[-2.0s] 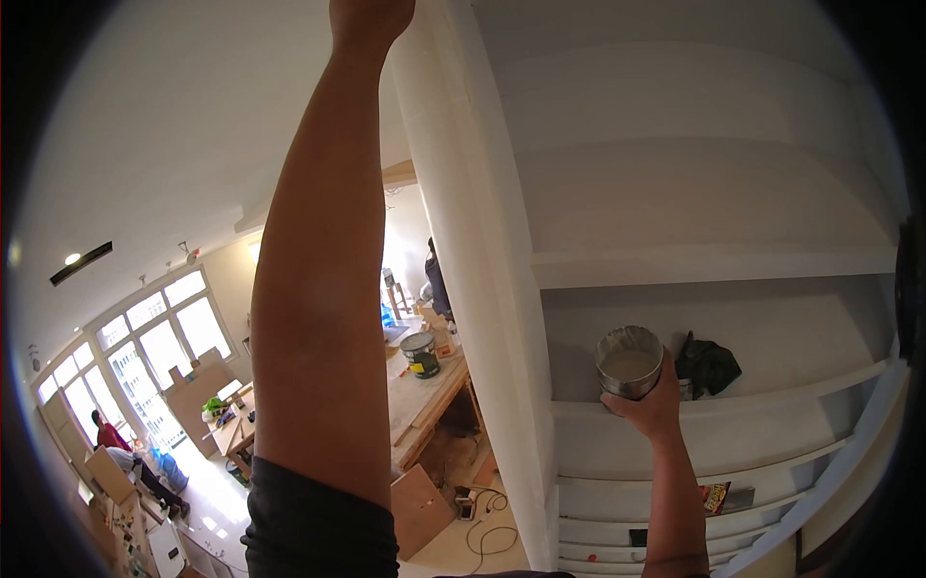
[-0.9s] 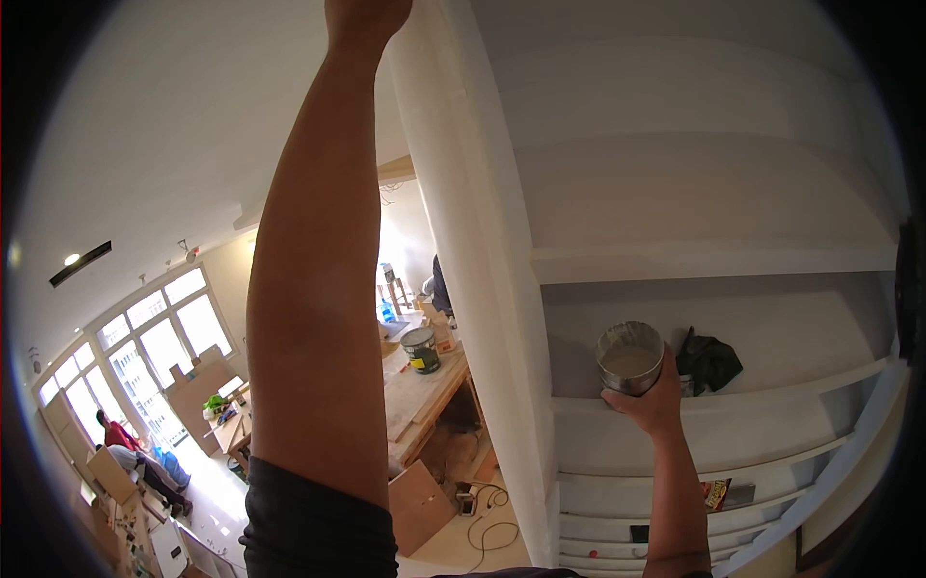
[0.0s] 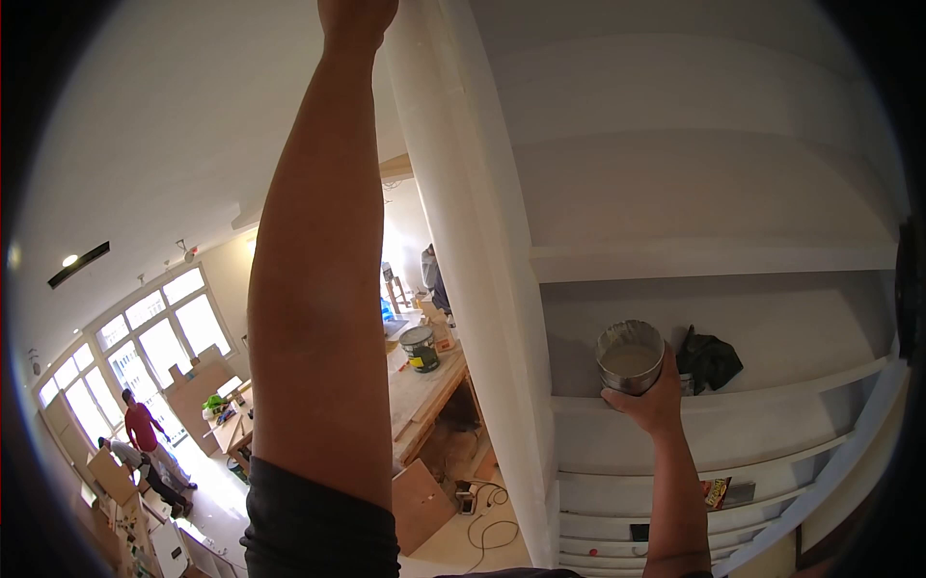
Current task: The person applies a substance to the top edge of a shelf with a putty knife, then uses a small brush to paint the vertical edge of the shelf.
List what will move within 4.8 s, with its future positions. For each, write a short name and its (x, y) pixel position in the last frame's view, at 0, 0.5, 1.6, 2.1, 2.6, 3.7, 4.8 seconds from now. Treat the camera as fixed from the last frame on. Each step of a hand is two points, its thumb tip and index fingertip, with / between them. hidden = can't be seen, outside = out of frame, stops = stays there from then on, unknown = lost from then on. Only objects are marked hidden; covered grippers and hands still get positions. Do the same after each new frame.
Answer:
small blue paintbrush: hidden hidden (522, 314) (547, 446) (521, 460) (428, 370) (418, 175)
metal can of paint: (631, 357) (631, 357) (635, 365) (598, 453) (586, 455) (637, 381) (638, 361)
left hand: outside outside (539, 320)/(543, 305) (559, 454)/(561, 447) (541, 464)/(541, 456) (441, 367)/(439, 359) (452, 187)/(448, 180)
right hand: (608, 393)/(645, 335) (608, 394)/(646, 335) (609, 406)/(648, 345) (572, 485)/(617, 417) (567, 488)/(612, 424) (609, 423)/(653, 361) (618, 388)/(653, 334)

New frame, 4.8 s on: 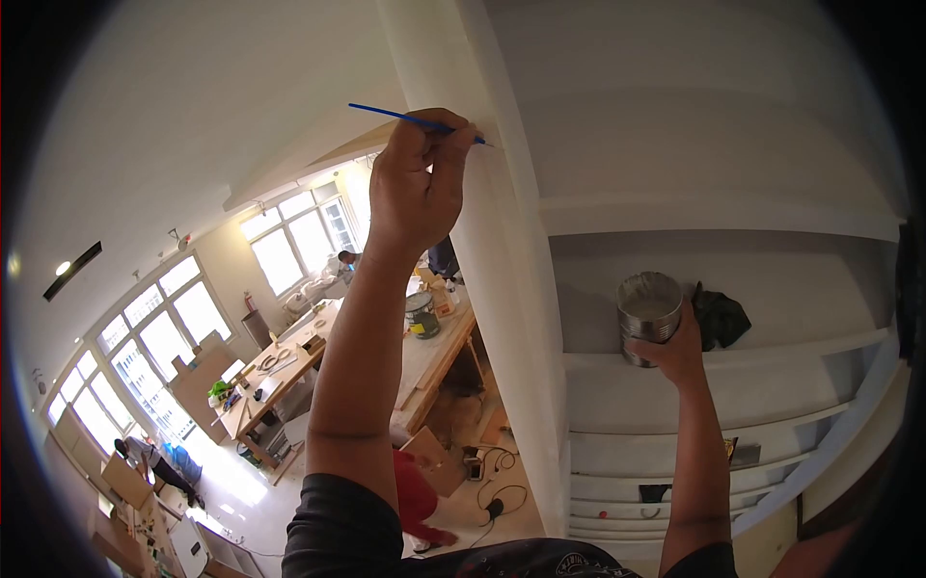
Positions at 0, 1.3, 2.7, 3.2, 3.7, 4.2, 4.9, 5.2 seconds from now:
small blue paintbrush: (422, 123) (414, 107) (419, 84) (418, 74) (415, 70) (406, 56) stops
left hand: (459, 134)/(454, 127) (455, 116)/(447, 114) (457, 93)/(445, 87) (458, 85)/(445, 80) (457, 82)/(444, 77) (445, 64)/(432, 61) stops

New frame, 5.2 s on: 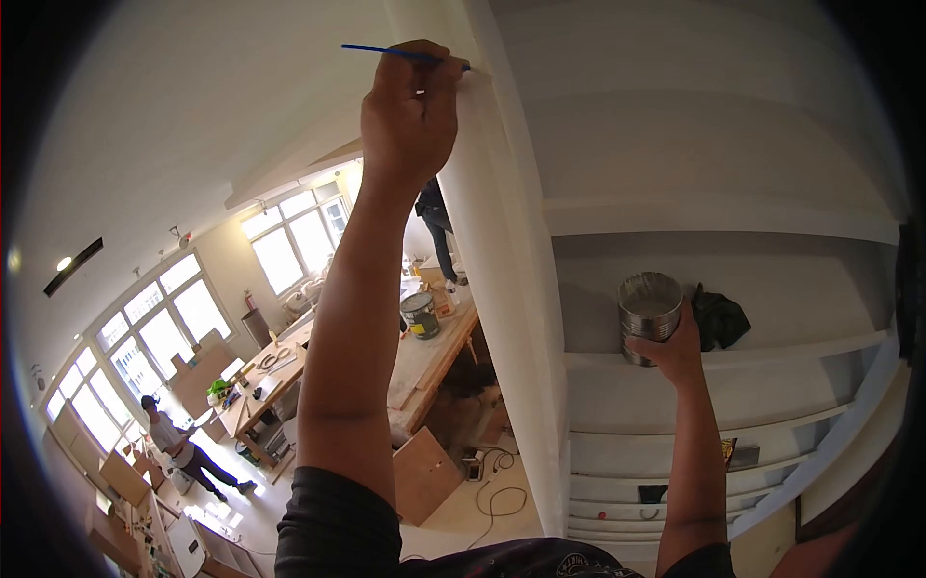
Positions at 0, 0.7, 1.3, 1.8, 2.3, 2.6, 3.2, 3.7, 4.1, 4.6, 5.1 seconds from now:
small blue paintbrush: (412, 55) (402, 52) (408, 62) (416, 70) (409, 72) (403, 69) (588, 336) (631, 297) (631, 299) (617, 302) (506, 324)
left hand: (452, 63)/(435, 58) (447, 60)/(430, 56) (447, 70)/(430, 64) (456, 81)/(439, 75) (451, 78)/(434, 72) (445, 72)/(429, 67) (614, 338)/(617, 329) (634, 314)/(626, 310) (634, 316)/(624, 310) (627, 317)/(622, 311) (537, 320)/(535, 309)
right hand: (630, 342)/(663, 289) (630, 343)/(662, 289) (630, 342)/(664, 290) (630, 343)/(664, 289) (629, 343)/(664, 289) (629, 343)/(663, 289) (630, 348)/(664, 291) (631, 359)/(668, 296) stops

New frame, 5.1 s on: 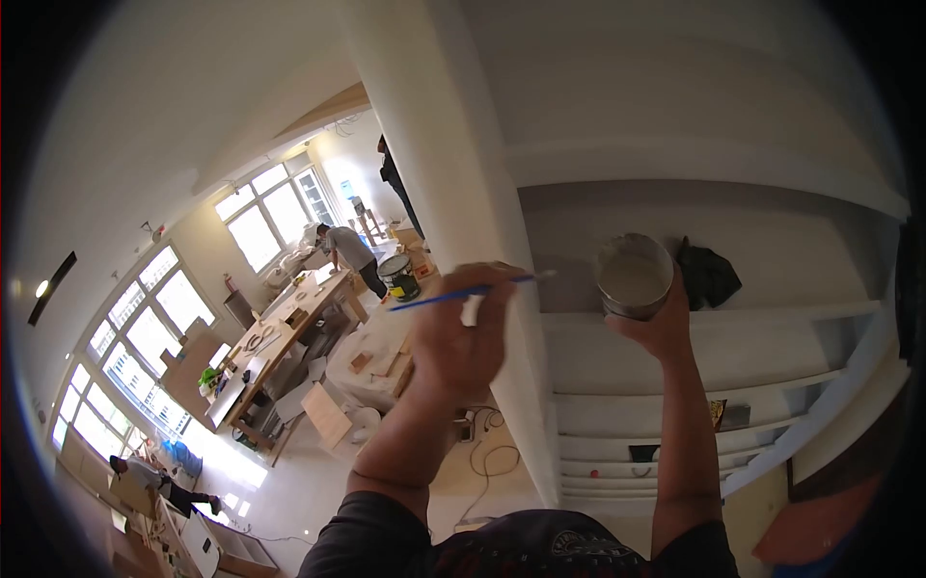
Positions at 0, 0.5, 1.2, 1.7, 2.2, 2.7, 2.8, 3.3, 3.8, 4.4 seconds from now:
small blue paintbrush: (467, 292) (410, 230) (411, 220) (413, 216) (418, 221) (399, 214) (402, 219) (406, 206) stops
left hand: (503, 285)/(499, 273) (436, 231)/(426, 210) (441, 221)/(431, 205) (440, 215)/(431, 199) (446, 219)/(434, 206) (435, 210)/(423, 197) (435, 215)/(423, 202) (434, 202)/(421, 188) (436, 202)/(424, 188) (443, 198)/(424, 183)

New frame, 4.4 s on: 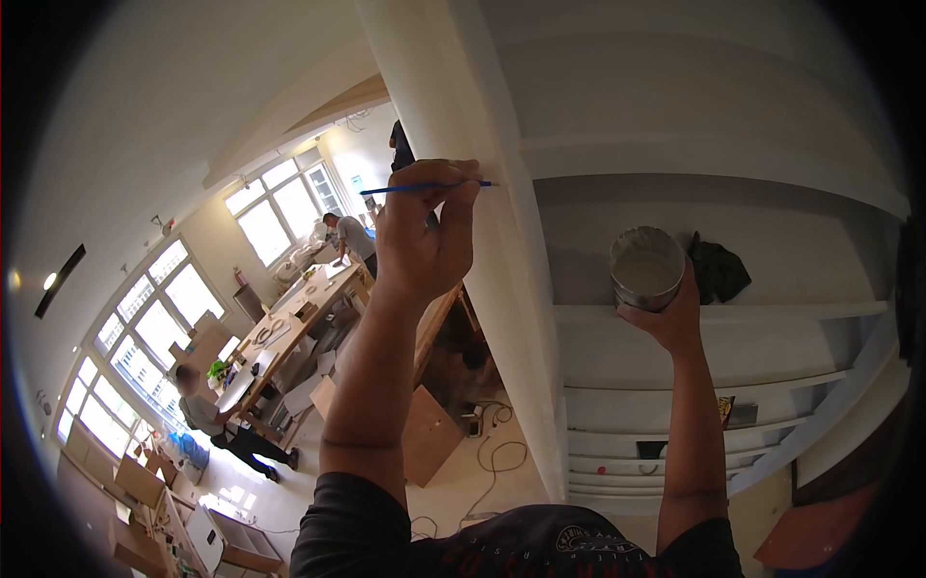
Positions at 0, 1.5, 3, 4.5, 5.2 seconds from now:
small blue paintbrush: (430, 186) (417, 166) (416, 144) (416, 155) (423, 193)
left hand: (463, 185)/(445, 170) (450, 169)/(438, 151) (448, 147)/(434, 128) (452, 155)/(436, 138) (459, 191)/(443, 176)

